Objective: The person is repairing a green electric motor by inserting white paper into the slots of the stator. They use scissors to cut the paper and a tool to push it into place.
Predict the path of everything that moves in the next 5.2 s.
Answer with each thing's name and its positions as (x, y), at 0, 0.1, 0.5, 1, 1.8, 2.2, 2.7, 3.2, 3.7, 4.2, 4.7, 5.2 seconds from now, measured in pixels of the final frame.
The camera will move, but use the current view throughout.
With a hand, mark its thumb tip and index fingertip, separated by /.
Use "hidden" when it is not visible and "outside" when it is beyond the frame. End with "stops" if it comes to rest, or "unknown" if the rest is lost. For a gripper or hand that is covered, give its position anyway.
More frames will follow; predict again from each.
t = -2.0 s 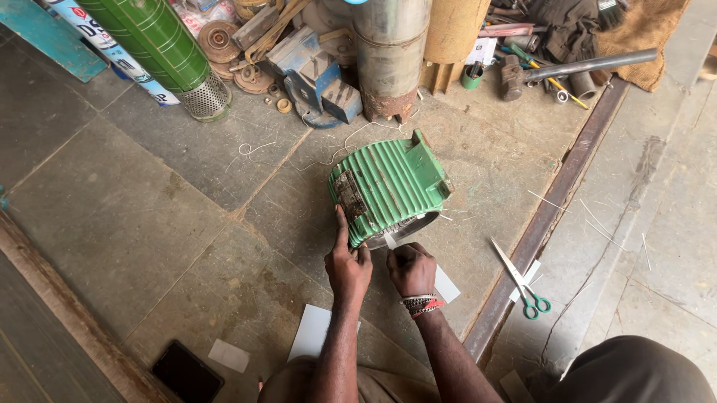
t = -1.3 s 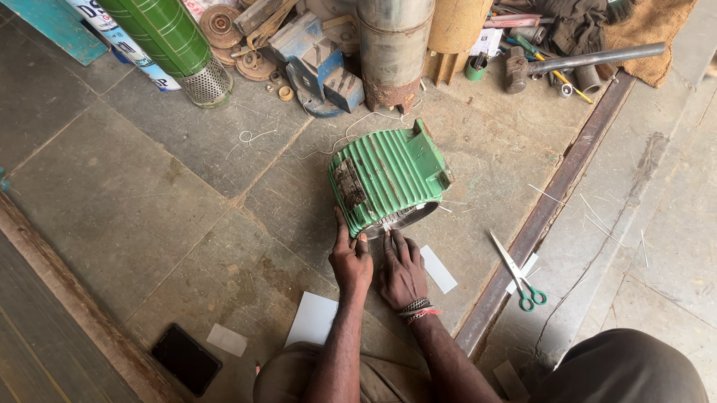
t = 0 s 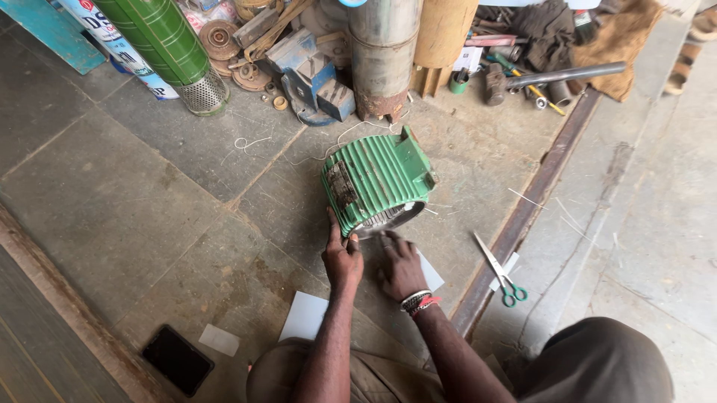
white paper strip: (429, 272) (412, 260) (418, 293) (437, 292) (416, 283) (405, 235) (392, 222) (391, 221) (389, 219) (388, 218) hidden hidden
left hand: (355, 237)/(329, 210) (359, 242)/(325, 223) (405, 304)/(393, 287) (414, 288)/(423, 272) (404, 280)/(407, 279) (385, 250)/(385, 245) (387, 234)/(388, 222) (388, 232)/(388, 220) (385, 229)/(384, 224) (370, 224)/(389, 224) (396, 238)/(393, 239) (389, 200)/(402, 149)
right hand: (380, 271)/(381, 230) (406, 274)/(421, 243) (427, 309)/(433, 292) (445, 285)/(439, 283) (416, 301)/(417, 278) (400, 235)/(409, 228) (392, 225)/(395, 218) (392, 229)/(393, 220) (392, 224)/(392, 218) (382, 232)/(388, 225) (392, 230)/(390, 217) (387, 222)/(390, 215)

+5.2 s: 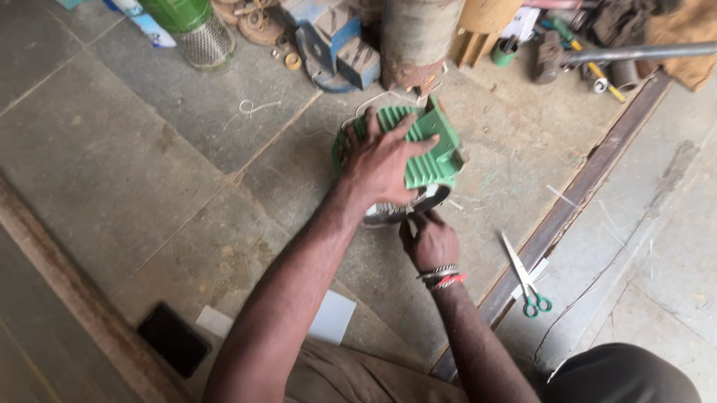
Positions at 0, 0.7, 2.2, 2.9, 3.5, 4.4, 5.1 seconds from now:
green electric motor stator housing: (401, 163) (400, 146) (403, 142) stops
left hand: (411, 201)/(433, 142) (393, 145)/(417, 95) (393, 137)/(417, 87) (394, 136)/(418, 87) (396, 139)/(416, 92) (399, 140)/(418, 89) (401, 135)/(421, 86)
right hand: (405, 223)/(409, 215) (410, 200)/(416, 200) (429, 226)/(411, 185) (422, 224)/(414, 189) (399, 164)/(391, 158) (389, 142)/(387, 142) (396, 151)/(392, 151)

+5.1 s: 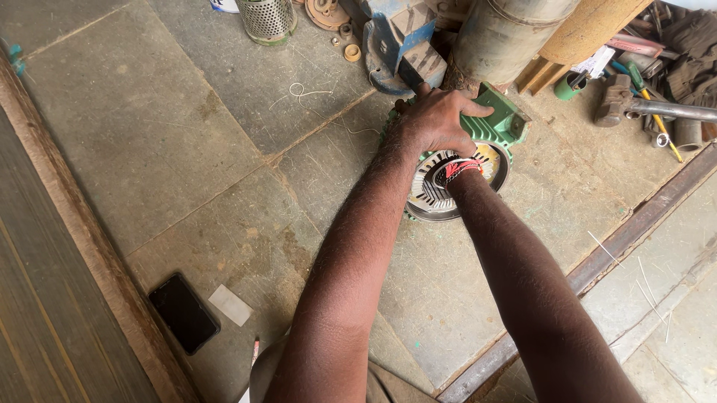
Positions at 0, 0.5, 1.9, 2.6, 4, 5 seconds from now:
green electric motor stator housing: (455, 160) (454, 163) (488, 224) (483, 217) (465, 148) (474, 155)
left hand: (460, 159)/(491, 114) (458, 166)/(490, 122) (498, 261)/(542, 216) (488, 246)/(498, 186) (483, 129)/(458, 83) (462, 140)/(476, 88)
right hand: (442, 172)/(437, 170) (452, 203)/(443, 192) (626, 308)/(618, 296) (587, 310)/(577, 293) (539, 280)/(527, 261) (524, 268)/(516, 252)

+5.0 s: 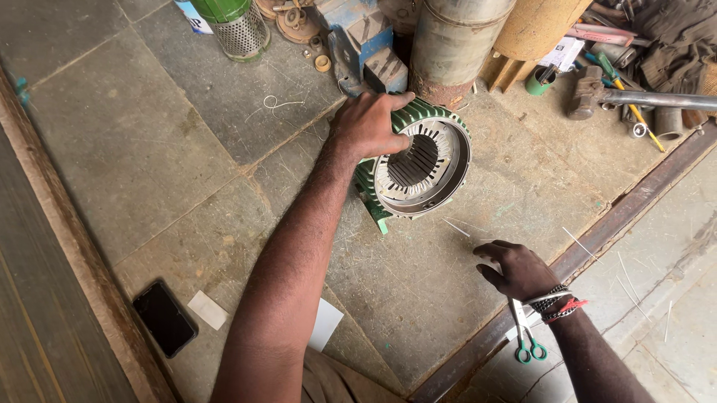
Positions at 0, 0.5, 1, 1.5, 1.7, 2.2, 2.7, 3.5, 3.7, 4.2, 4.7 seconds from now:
green electric motor stator housing: (411, 159) (412, 160) (413, 162) (410, 167) (409, 164) (407, 165) (406, 162) (405, 162) (406, 162) (411, 168) (429, 193)
green-handled scissors: (521, 322) (521, 322) (521, 335) (465, 310) (456, 231) (454, 212) (445, 206) (450, 215) (449, 217) (518, 262) (552, 281)
left hand: (397, 145)/(408, 94) (398, 143)/(412, 97) (404, 150)/(413, 106) (398, 155)/(409, 109) (398, 151)/(410, 106) (393, 150)/(406, 104) (395, 148)/(404, 103) (393, 146)/(409, 104) (395, 148)/(406, 104) (407, 155)/(422, 108) (440, 224)/(449, 156)
right hand: (480, 269)/(473, 253) (521, 301)/(542, 304) (511, 324)/(535, 322) (466, 300)/(458, 276) (458, 251)/(452, 220) (473, 234)/(449, 206) (453, 229)/(435, 197) (468, 241)/(444, 209) (469, 243)/(443, 212) (523, 284)/(519, 251) (485, 308)/(495, 254)

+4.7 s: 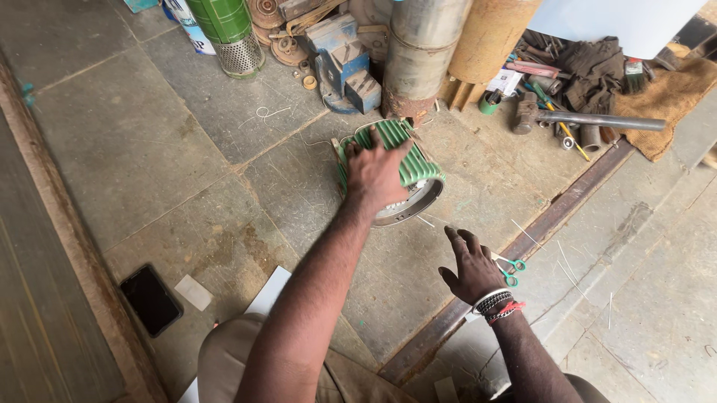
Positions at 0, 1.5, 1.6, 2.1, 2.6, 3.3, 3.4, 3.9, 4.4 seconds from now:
green electric motor stator housing: (392, 171) (404, 188) (402, 185) (395, 177) (395, 176) (403, 198) (410, 212) (407, 206) (407, 195)
left hand: (401, 196)/(407, 141) (424, 233)/(437, 169) (421, 226)/(432, 166) (401, 211)/(413, 150) (417, 207)/(409, 134) (402, 255)/(415, 172) (401, 270)/(426, 195) (399, 235)/(421, 186) (406, 180)/(425, 152)
right hand: (441, 273)/(448, 227) (477, 302)/(475, 266) (476, 303)/(473, 267) (473, 301)/(469, 264) (462, 287)/(458, 250) (465, 265)/(476, 207) (455, 269)/(472, 201) (453, 197)/(444, 188) (430, 205)/(478, 181)

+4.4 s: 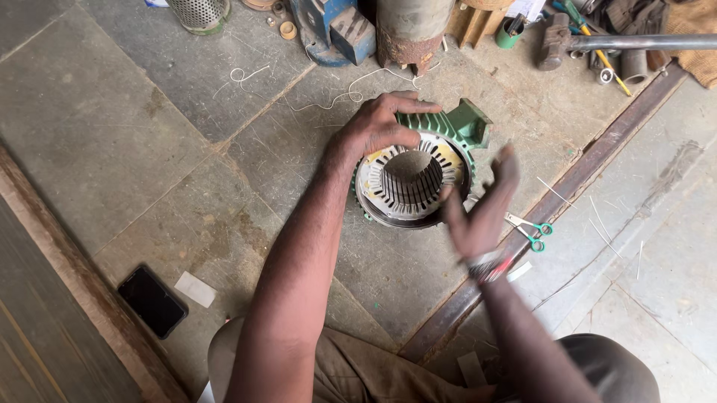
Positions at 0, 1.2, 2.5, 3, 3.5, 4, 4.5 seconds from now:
left hand: (415, 151)/(436, 112) (411, 132)/(422, 99) (413, 136)/(426, 102) (415, 135)/(429, 101) (433, 119)/(427, 102) (435, 111)/(428, 104) (435, 111)/(427, 104)
right hand: (447, 184)/(506, 149) (346, 266)/(381, 207) (389, 253)/(402, 206) (432, 257)/(435, 198) stops

